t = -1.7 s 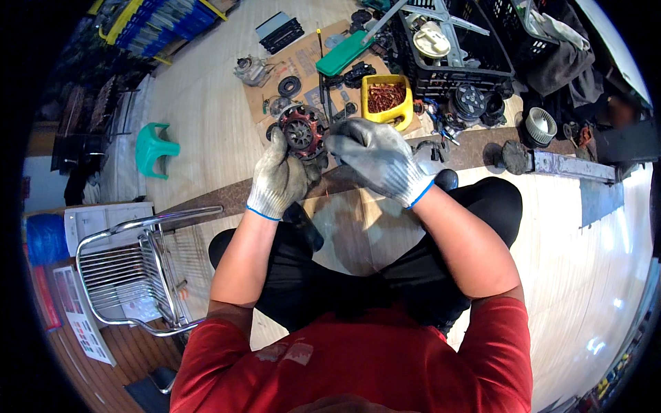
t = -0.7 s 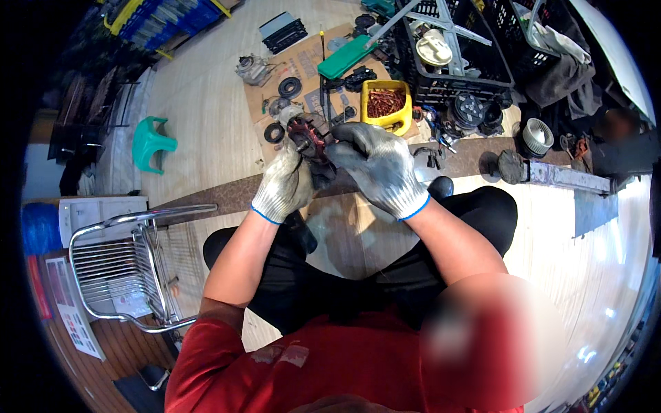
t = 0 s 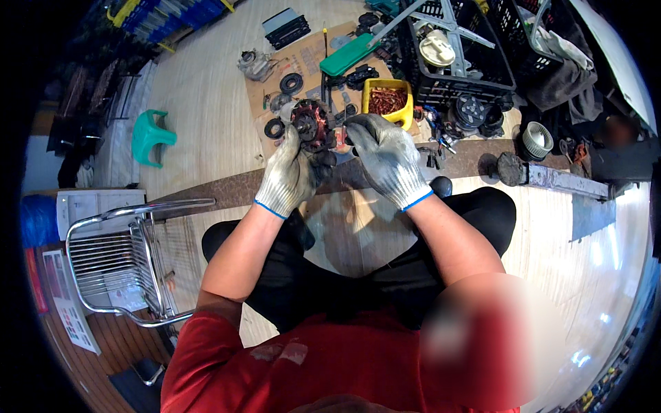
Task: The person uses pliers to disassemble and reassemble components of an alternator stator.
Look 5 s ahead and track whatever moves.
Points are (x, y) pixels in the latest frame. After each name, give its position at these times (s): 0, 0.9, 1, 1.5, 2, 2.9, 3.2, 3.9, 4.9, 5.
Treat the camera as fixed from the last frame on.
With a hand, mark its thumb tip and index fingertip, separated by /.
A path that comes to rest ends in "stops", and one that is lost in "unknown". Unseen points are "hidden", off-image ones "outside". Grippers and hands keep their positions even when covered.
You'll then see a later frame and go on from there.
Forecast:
round copper-wound stator: (310, 125) (317, 129) (318, 129) (330, 134) (333, 137) (341, 139) (344, 138) (335, 140) stops
left hand: (289, 126)/(319, 119) (295, 132)/(312, 130) (296, 131)/(314, 129) (310, 137)/(307, 128) (324, 153)/(317, 123) (350, 174)/(322, 113) (348, 169)/(321, 114) (341, 159)/(317, 112) (332, 153)/(324, 117) (329, 149)/(326, 118)
right hand: (352, 130)/(351, 126) (337, 157)/(341, 159) (336, 158)/(340, 160) (359, 132)/(360, 134) (359, 124)/(354, 133) (358, 132)/(353, 120) (370, 123)/(361, 117) (361, 137)/(358, 121) (366, 134)/(360, 123) (365, 133)/(360, 121)

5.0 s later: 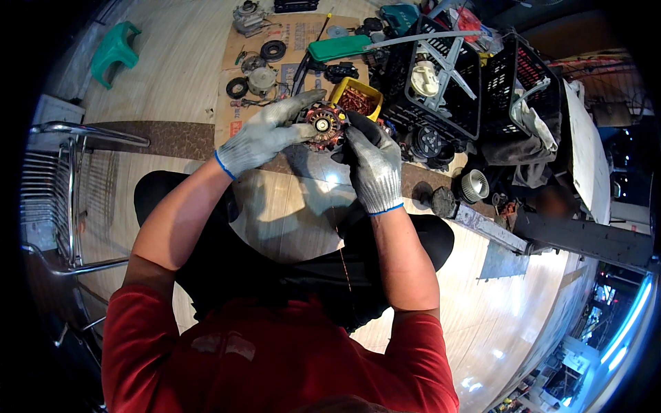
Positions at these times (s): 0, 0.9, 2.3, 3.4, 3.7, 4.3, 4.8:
round copper-wound stator: (323, 127) (322, 129) (309, 134) (310, 129) (314, 125) (320, 115) (322, 117)
left hand: (315, 130)/(317, 99) (312, 116)/(318, 103) (307, 111)/(313, 99) (302, 107)/(313, 92) (298, 103)/(311, 91) (313, 135)/(311, 86) (283, 94)/(306, 83)
right hand: (352, 129)/(348, 115) (351, 129)/(344, 120) (358, 131)/(360, 123) (327, 148)/(333, 151) (337, 137)/(335, 149) (339, 133)/(333, 135) (345, 129)/(336, 133)

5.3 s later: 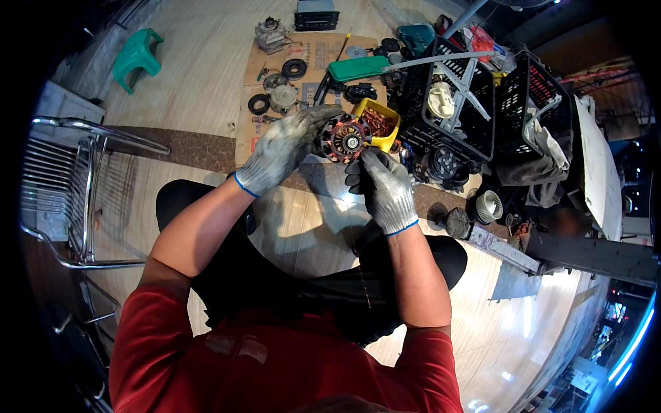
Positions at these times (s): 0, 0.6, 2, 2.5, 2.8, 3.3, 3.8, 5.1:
round copper-wound stator: (346, 139) (338, 138) (327, 135) (301, 123) (290, 116) (288, 110) (286, 110) (318, 127)
left hand: (303, 112)/(332, 109) (317, 130)/(330, 113) (328, 149)/(333, 119) (283, 101)/(317, 107) (274, 94)/(312, 102) (276, 92)/(311, 102) (275, 98)/(314, 101) (302, 111)/(324, 100)
right hand: (368, 150)/(358, 152) (360, 153)/(351, 154) (343, 162)/(334, 166) (340, 168)/(333, 157) (337, 168)/(334, 161) (336, 170)/(333, 162) (336, 171)/(331, 165) (395, 156)/(396, 162)

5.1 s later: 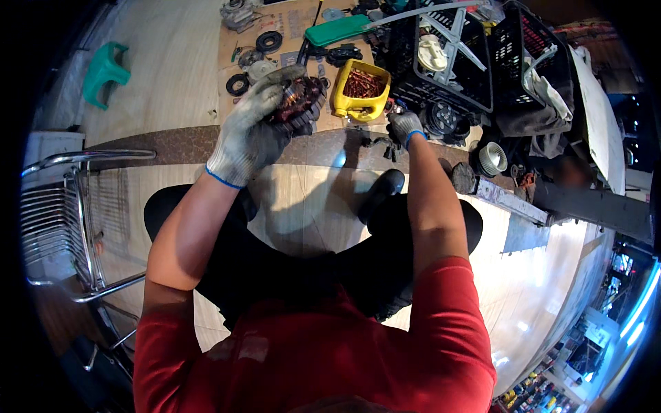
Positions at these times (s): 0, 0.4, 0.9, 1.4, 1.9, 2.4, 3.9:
round copper-wound stator: (296, 101) (288, 121) (284, 116) (329, 128) (330, 136) (321, 131) (280, 90)
yellow-handled pliers: hidden hidden (367, 106) (350, 52) (330, 66) (363, 54) (312, 140)
left hand: (274, 87)/(299, 70) (281, 111)/(292, 88) (259, 88)/(283, 83) (330, 101)/(336, 88) (341, 111)/(339, 114) (310, 106)/(315, 86) (263, 76)/(262, 56)
right hand: (388, 115)/(389, 121) (362, 107)/(358, 116) (371, 104)/(366, 107) (366, 65)/(365, 67) (323, 85)/(322, 61) (365, 50)/(351, 51) (325, 162)/(295, 141)

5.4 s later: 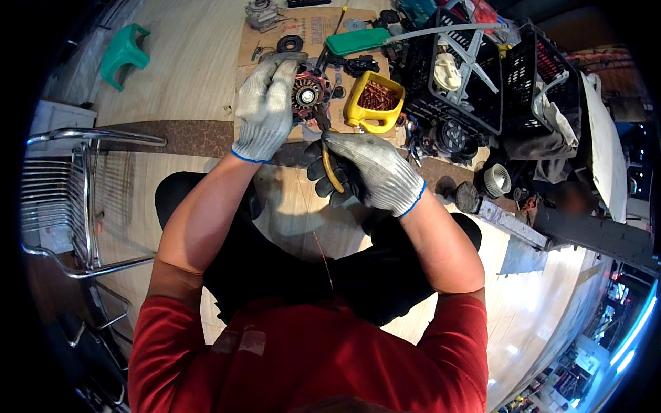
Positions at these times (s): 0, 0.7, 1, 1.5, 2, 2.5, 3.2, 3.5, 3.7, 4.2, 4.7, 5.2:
round copper-wound stator: (308, 95) (309, 100) (307, 101) (310, 105) (304, 101) (300, 95) (289, 91) (277, 90) (278, 100) (291, 118) (291, 95) (299, 109)
yellow-handled pliers: (328, 147) (330, 151) (330, 153) (329, 153) (324, 151) (326, 147) (339, 141) (357, 141) (372, 128) (406, 123) (412, 132) hidden
left hand: (286, 64)/(298, 59) (297, 68)/(302, 65) (297, 70)/(306, 70) (298, 75)/(301, 69) (290, 70)/(296, 67) (287, 63)/(300, 63) (275, 61)/(287, 58) (263, 58)/(286, 55) (266, 61)/(295, 66) (303, 89)/(314, 88) (285, 65)/(295, 66) (295, 78)/(306, 75)
right hand: (331, 151)/(318, 156) (344, 190)/(320, 157) (334, 157)/(321, 159) (333, 167)/(320, 162) (316, 147)/(314, 165) (322, 157)/(315, 157) (332, 146)/(329, 161) (356, 144)/(350, 160) (372, 130)/(369, 150) (406, 141)/(403, 127) (403, 135)/(413, 139) (393, 130)/(394, 134)

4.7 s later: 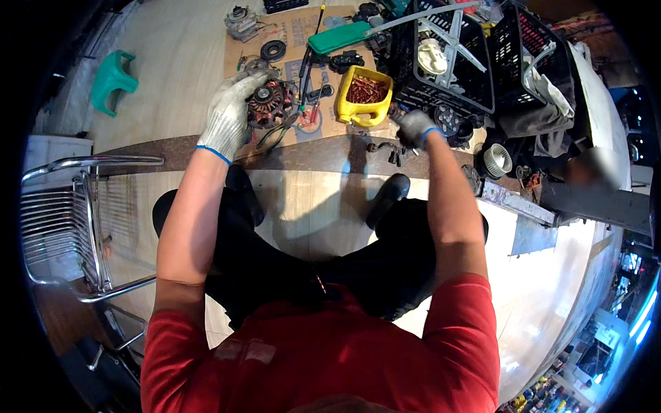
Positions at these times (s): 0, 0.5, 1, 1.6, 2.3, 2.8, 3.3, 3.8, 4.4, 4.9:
round copper-wound stator: (268, 102) (277, 114) (272, 112) (299, 124) (271, 106) (240, 91) (268, 116) (283, 123) (298, 145) (297, 125)
left hand: (257, 74)/(268, 73) (268, 85)/(278, 81) (263, 85)/(275, 80) (299, 91)/(303, 93) (256, 84)/(259, 79) (233, 73)/(246, 67) (265, 83)/(275, 74) (283, 93)/(294, 83) (300, 97)/(303, 95) (278, 93)/(300, 93)
right hand: (390, 124)/(401, 127) (381, 121)/(383, 124) (344, 111)/(357, 105) (321, 124)/(311, 74) (337, 125)/(336, 124) (356, 98)/(352, 96) (378, 77)/(378, 78) (358, 86)/(364, 61) (308, 132)/(309, 133) (328, 121)/(309, 116)

